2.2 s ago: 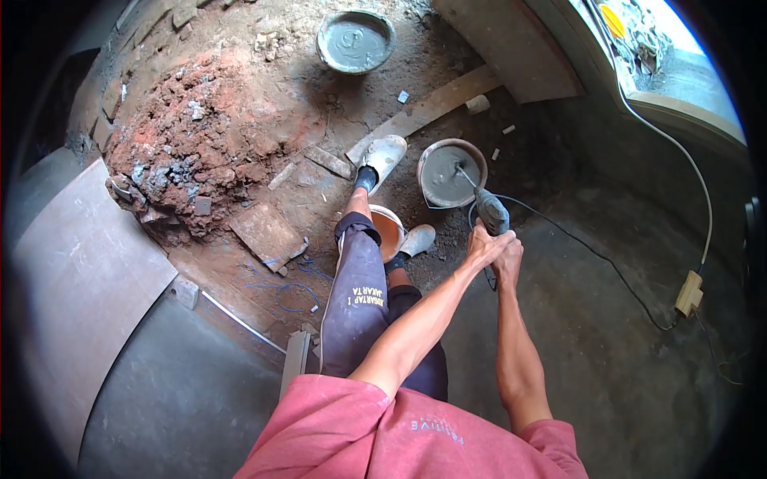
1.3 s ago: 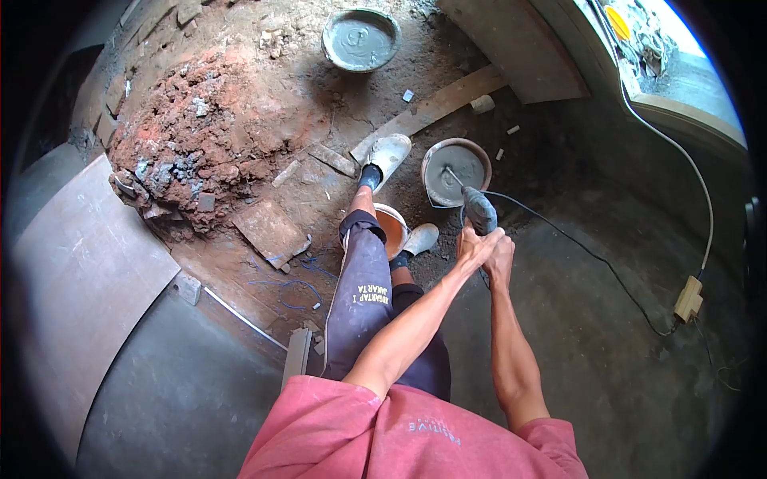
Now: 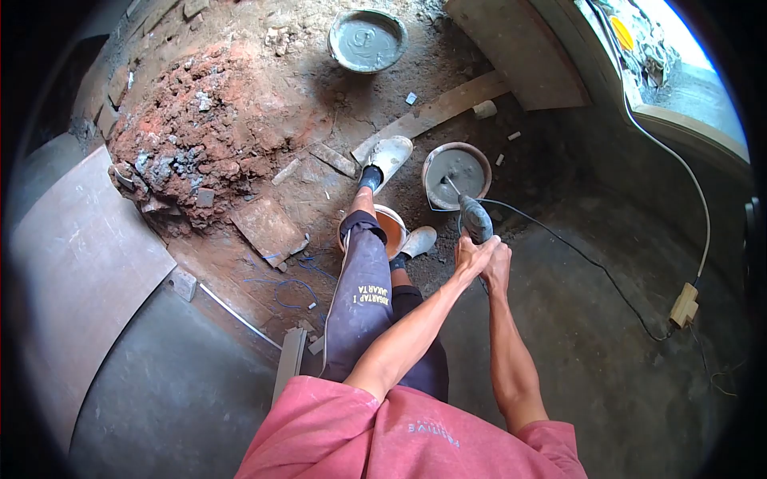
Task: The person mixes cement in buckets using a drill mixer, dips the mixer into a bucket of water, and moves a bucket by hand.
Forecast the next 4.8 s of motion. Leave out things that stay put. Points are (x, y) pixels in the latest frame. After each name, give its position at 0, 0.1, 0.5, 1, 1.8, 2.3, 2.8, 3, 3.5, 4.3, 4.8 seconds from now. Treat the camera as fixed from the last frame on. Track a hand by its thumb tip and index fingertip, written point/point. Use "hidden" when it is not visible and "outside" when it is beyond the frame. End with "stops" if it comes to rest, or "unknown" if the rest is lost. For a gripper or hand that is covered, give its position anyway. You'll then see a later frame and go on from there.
electric drill mixer: (475, 217) (477, 212) (493, 212) (482, 229) (489, 214) stops
left hand: (495, 236)/(474, 221) (497, 232)/(478, 217) (511, 234)/(493, 224) (502, 250)/(481, 238) (508, 235)/(488, 225) (506, 238)/(484, 230) (503, 236)/(483, 225) stops
right hand: (471, 240)/(480, 244) (474, 236)/(483, 239) (489, 232)/(499, 243) (481, 253)/(488, 257) (481, 234)/(494, 243) stops

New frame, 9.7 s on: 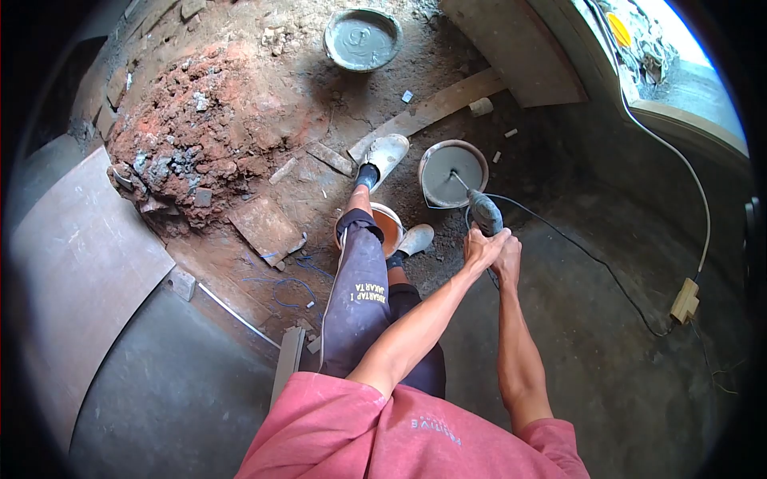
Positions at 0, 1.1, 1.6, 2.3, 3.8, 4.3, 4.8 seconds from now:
left hand: (504, 229)/(485, 223) (503, 230)/(483, 225) (503, 229)/(483, 223) (509, 234)/(489, 231) (513, 227)/(494, 222) (504, 245)/(485, 240) (496, 227)/(479, 222)

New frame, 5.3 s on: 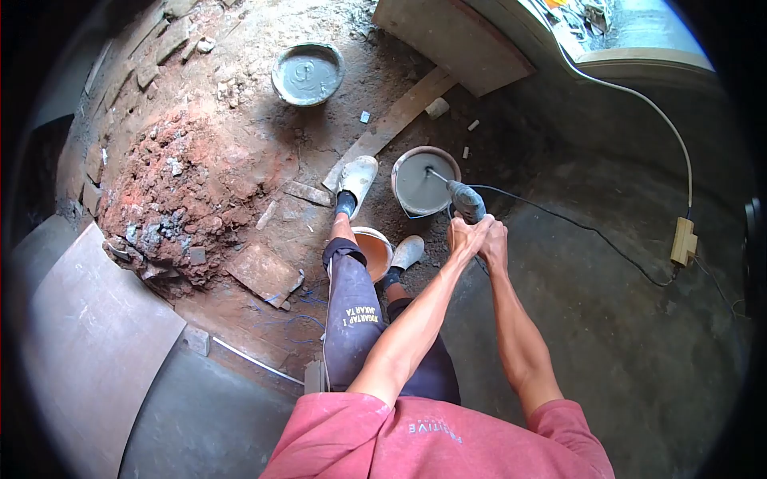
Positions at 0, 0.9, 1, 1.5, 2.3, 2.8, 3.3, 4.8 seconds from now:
electric drill mixer: (466, 200) (454, 224) (449, 222) (458, 200) (457, 211) stops
left hand: (489, 216)/(476, 222) (478, 239)/(461, 239) (473, 237)/(456, 236) (480, 216)/(464, 217) (481, 224)/(465, 226) stops
right hand: (468, 222)/(479, 225) (459, 249)/(466, 250) (454, 247)/(462, 248) (460, 224)/(470, 226) (459, 234)/(473, 237) stops

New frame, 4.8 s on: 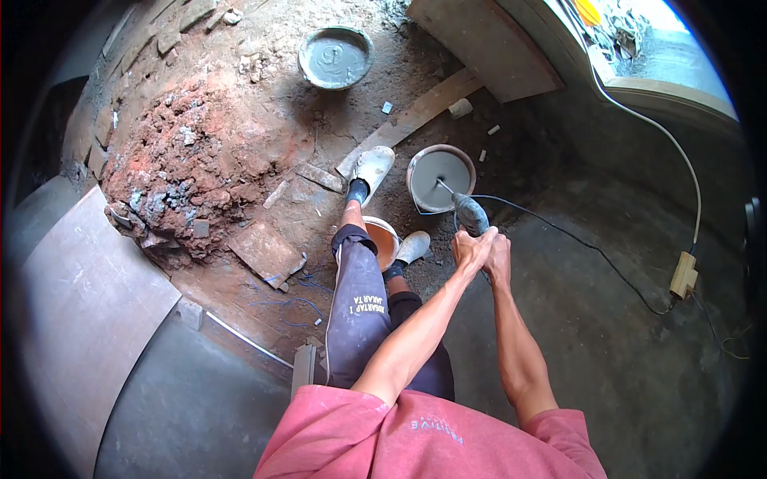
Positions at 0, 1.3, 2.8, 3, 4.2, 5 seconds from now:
electric drill mixer: (470, 213) (471, 214) (474, 315) (454, 322) (455, 329) (382, 304)
left hand: (492, 228)/(475, 229) (493, 225)/(478, 234) (398, 370)/(401, 368) (381, 371)/(390, 366) (392, 378)/(399, 366) (392, 372)/(402, 361)
right hand: (471, 237)/(482, 238) (475, 240)/(485, 241) (456, 330)/(448, 334) (434, 334)/(432, 335) (433, 350)/(433, 349) (382, 324)/(389, 327)

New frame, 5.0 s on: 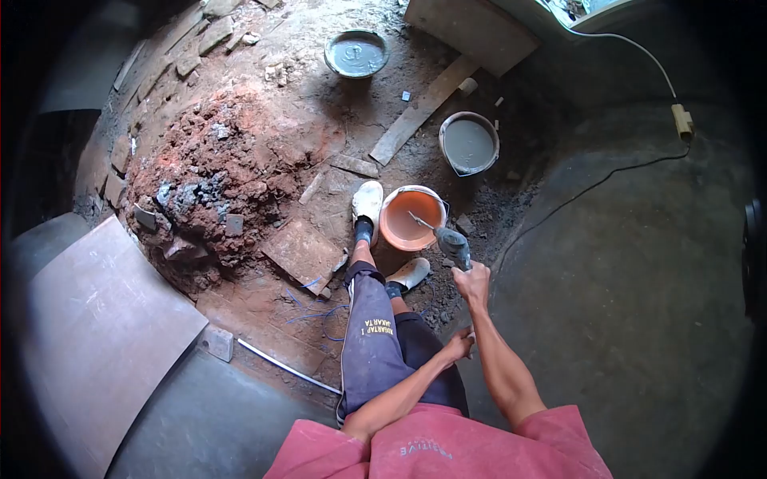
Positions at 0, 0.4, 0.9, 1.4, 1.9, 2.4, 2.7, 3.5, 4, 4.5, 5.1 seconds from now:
electric drill mixer: (452, 243) (450, 237) (456, 238) (456, 237) (466, 251) (428, 275) (427, 281) (457, 285) (489, 278) (526, 286) (530, 291)
orange water bucket: (412, 218) (412, 218) (412, 218) (412, 218) (412, 218) (412, 218) (411, 218) (461, 226) (472, 233) stops
left hand: (472, 337)/(478, 324) (477, 329)/(484, 320) (478, 333)/(485, 320) (476, 332)/(481, 320) (447, 288)/(448, 295) (449, 290)/(439, 292) (445, 304)/(439, 307) (466, 312)/(463, 311) (501, 301)/(480, 292) (542, 308)/(514, 293) (530, 299)/(522, 310)
right hand: (456, 266)/(463, 270) (455, 259)/(462, 265) (460, 259)/(467, 265) (461, 260)/(468, 266) (465, 269)/(471, 277) (467, 256)/(466, 254) (439, 211)/(453, 200) (453, 239)/(457, 249) (494, 249)/(484, 251) (557, 330)/(545, 322) (537, 347)/(527, 341)

